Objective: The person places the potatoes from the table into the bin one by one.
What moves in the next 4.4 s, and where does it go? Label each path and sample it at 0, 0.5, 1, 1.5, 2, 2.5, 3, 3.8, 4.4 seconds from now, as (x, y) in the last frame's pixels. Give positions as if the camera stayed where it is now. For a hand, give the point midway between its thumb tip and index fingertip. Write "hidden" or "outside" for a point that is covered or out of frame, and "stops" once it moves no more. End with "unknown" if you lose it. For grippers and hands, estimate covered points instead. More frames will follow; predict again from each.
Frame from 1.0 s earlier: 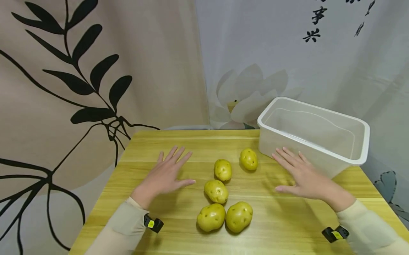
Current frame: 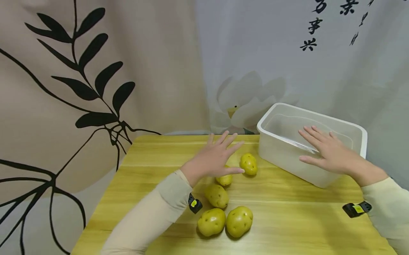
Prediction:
white plastic bin: (311, 144) (311, 144) (311, 144) (311, 143) (310, 144) (306, 145) (296, 145) (290, 149) (279, 152)
right hand: (297, 144) (316, 132) (323, 125) (325, 125) (327, 125) (326, 127) (320, 131) (300, 140) (267, 150)

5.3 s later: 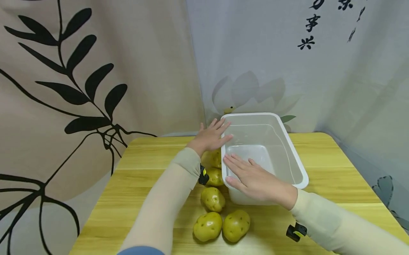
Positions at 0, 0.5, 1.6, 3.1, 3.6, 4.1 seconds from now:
white plastic bin: (263, 157) (261, 158) (264, 159) (276, 171) (273, 172) (270, 171)
left hand: (227, 129) (223, 132) (227, 153) (238, 167) (234, 167) (232, 164)

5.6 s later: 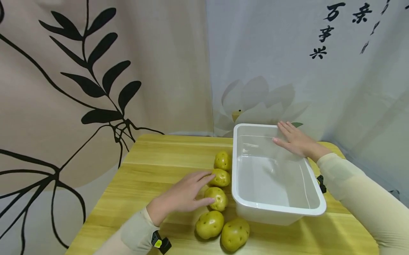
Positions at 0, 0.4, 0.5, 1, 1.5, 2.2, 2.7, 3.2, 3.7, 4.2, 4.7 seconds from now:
yellow potato: (210, 225) (210, 225) (210, 225) (210, 225) (212, 223) (214, 223) (214, 223) (213, 215) (213, 201) (214, 189) (223, 177)
left hand: (211, 186) (209, 194) (209, 197) (210, 208) (213, 222) (217, 224) (216, 224) (216, 216) (215, 201) (218, 189) (227, 178)

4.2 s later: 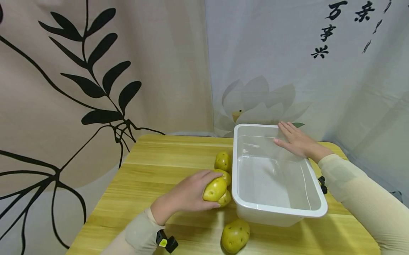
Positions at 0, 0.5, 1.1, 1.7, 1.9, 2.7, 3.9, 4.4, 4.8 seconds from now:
yellow potato: (215, 190) (223, 178) (248, 166) (271, 162) (277, 162) (277, 176) (268, 187) (265, 194) (256, 195)
left hand: (218, 190) (227, 179) (250, 168) (272, 164) (278, 164) (276, 180) (265, 192) stops

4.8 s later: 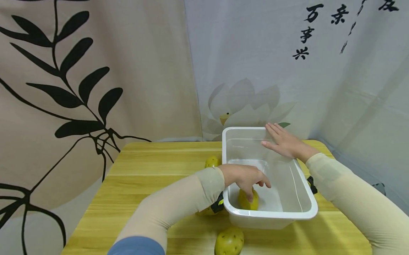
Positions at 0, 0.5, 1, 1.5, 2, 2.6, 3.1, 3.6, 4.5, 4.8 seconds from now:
left hand: (258, 195) (262, 192) (263, 188) (253, 176) (237, 165) (211, 170) (206, 189) (208, 202) (214, 209) (215, 213)

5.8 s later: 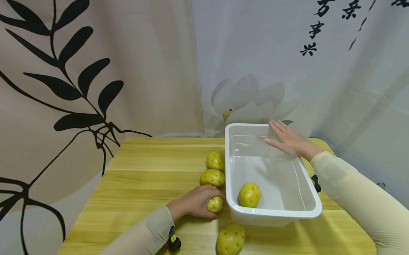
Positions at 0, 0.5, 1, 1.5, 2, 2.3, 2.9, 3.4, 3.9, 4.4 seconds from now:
yellow potato: (215, 204) (214, 200) (209, 188) (211, 168) (222, 155) (237, 152) (259, 154) (278, 159) (290, 173) (287, 185)
left hand: (218, 209) (217, 204) (213, 192) (214, 173) (226, 160) (240, 158) (261, 161) (277, 167) (288, 182) (283, 195)

